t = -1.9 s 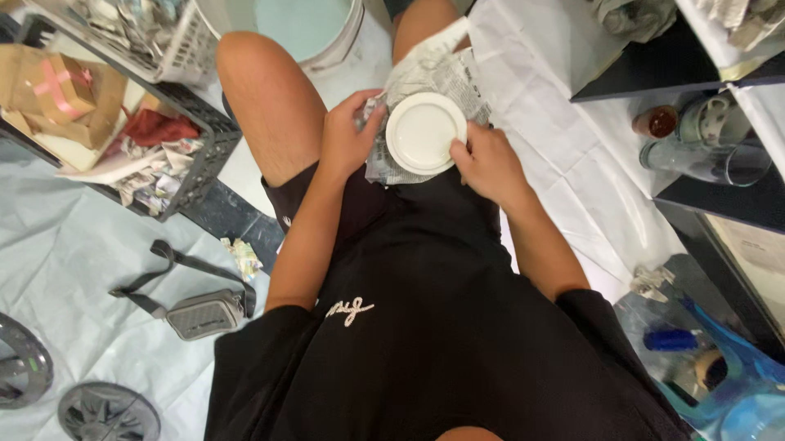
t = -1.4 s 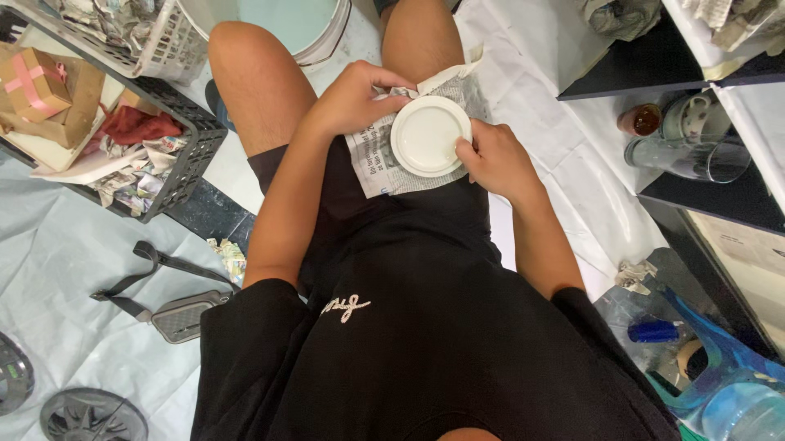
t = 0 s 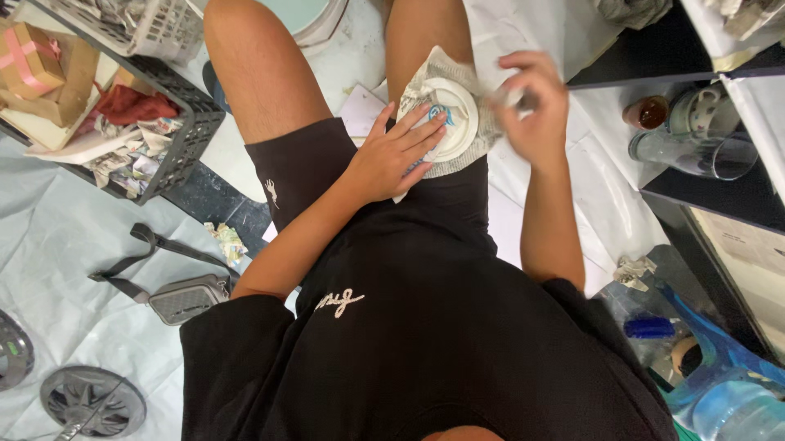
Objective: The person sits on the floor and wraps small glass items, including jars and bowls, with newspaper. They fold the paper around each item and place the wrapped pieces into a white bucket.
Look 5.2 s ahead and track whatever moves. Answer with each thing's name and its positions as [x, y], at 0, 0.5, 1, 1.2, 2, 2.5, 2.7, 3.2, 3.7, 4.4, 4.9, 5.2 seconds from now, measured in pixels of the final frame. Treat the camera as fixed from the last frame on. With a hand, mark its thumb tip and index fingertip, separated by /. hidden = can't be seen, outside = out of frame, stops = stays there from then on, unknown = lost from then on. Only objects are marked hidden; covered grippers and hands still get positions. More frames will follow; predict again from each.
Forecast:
small white saucer: [442, 119] [437, 138] [440, 137] [441, 137] [440, 139] hidden hidden hidden hidden hidden hidden hidden
newspaper sheet with blue lettering: [444, 123] [430, 131] [434, 134] [442, 133] [438, 134] [438, 134] [440, 134] [445, 123] [414, 132] [406, 160] [401, 150] [439, 127]
left hand: [426, 167]/[441, 133] [425, 109]/[413, 63] [437, 122]/[439, 98] [440, 126]/[443, 94] [433, 123]/[441, 100] [400, 140]/[433, 123] [409, 153]/[428, 137] [431, 152]/[429, 142] [398, 187]/[415, 145] [402, 202]/[404, 170] [396, 193]/[397, 161] [435, 164]/[430, 117]
right hand: [489, 97]/[502, 87] [433, 177]/[432, 143] [447, 167]/[442, 144] [484, 134]/[490, 117] [444, 175]/[451, 145] [440, 194]/[448, 138] [438, 183]/[443, 137] [429, 172]/[445, 138] [420, 151]/[431, 145] [428, 202]/[411, 181] [431, 192]/[407, 174] [460, 143]/[456, 140]

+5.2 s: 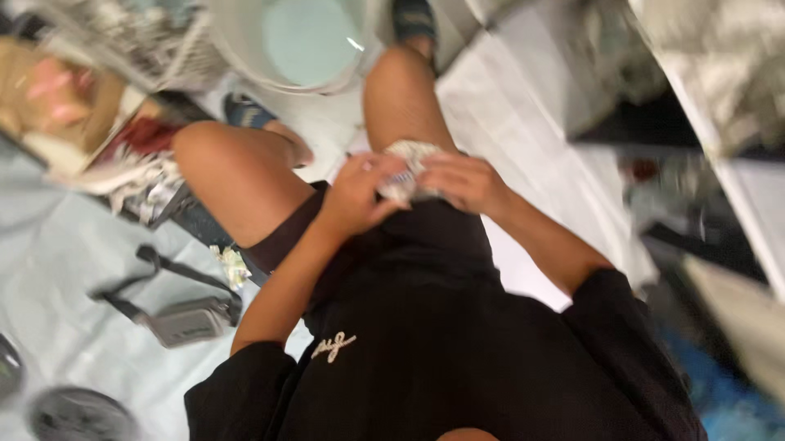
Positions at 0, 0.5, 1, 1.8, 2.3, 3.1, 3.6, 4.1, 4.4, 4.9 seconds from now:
newspaper sheet with blue lettering: [410, 172] [482, 144] [527, 53] [531, 31] hidden hidden hidden hidden hidden hidden
newspaper sheet with yellow and red print: hidden outside outside hidden hidden [90, 41] [91, 42] [92, 42] [81, 43] [26, 62]
left hand: [408, 206]/[401, 164] [485, 149]/[481, 127] [463, 131]/[464, 89] [324, 170]/[306, 140] [216, 206]/[180, 194] [88, 63]/[82, 53] unknown
right hand: [431, 184]/[427, 183] [509, 148]/[500, 136] [553, 69]/[545, 63] [546, 55]/[552, 50] [399, 75]/[413, 40] [135, 141]/[98, 116] [141, 128]/[111, 97] [152, 130]/[120, 98] [148, 137]/[115, 106] [174, 134]/[146, 109]

